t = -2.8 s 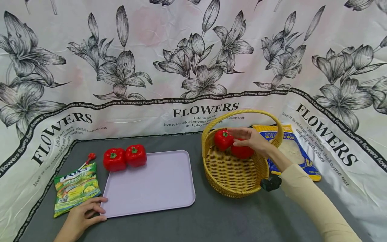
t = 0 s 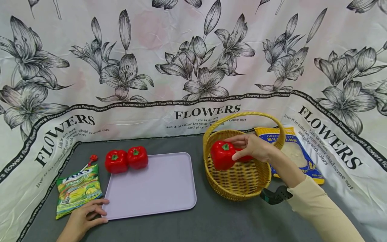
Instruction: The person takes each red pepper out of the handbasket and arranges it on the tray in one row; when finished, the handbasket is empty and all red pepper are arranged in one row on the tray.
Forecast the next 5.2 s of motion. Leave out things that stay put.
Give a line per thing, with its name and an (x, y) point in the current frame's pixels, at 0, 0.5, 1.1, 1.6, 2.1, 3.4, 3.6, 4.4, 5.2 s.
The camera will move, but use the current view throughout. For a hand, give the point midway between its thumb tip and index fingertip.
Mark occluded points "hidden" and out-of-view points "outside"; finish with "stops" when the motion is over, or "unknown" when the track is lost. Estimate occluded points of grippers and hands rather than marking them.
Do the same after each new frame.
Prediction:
red bell pepper: (223, 155) (197, 164) (170, 159) (164, 154) (158, 154) stops
right hand: (230, 148) (205, 157) (176, 153) (169, 149) (164, 149) (230, 153) (235, 144) (247, 145) (248, 149)

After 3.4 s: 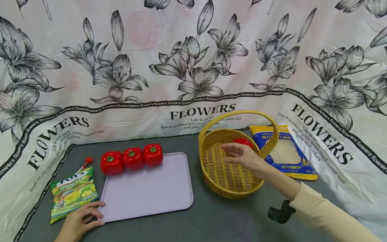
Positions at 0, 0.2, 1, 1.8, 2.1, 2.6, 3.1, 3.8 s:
red bell pepper: (242, 146) (242, 146) (241, 151) (243, 156) (240, 156) (238, 155) (235, 155) (228, 158)
right hand: (225, 152) (230, 143) (242, 144) (243, 147) (241, 149) (240, 150) (241, 149) (236, 151)

